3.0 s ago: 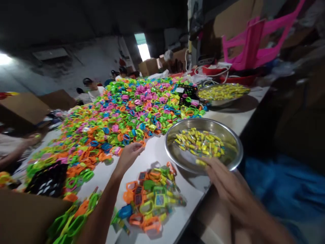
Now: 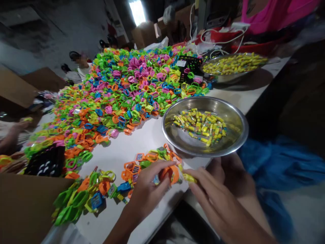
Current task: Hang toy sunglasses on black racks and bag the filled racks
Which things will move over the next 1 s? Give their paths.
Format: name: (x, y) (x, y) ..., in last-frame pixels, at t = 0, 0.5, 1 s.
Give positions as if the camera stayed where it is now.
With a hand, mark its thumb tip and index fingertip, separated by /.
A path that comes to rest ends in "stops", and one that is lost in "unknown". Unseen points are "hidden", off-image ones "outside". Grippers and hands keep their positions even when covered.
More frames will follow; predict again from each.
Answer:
orange plastic toy watch: (170, 174) (180, 188) (173, 201)
yellow wrapped candy stick: (189, 178) (196, 193) (194, 202)
left hand: (167, 174)/(177, 166) (173, 182)/(186, 175) (176, 199)/(185, 193)
right hand: (192, 189)/(181, 170) (189, 196)/(180, 188) (179, 202)/(179, 203)

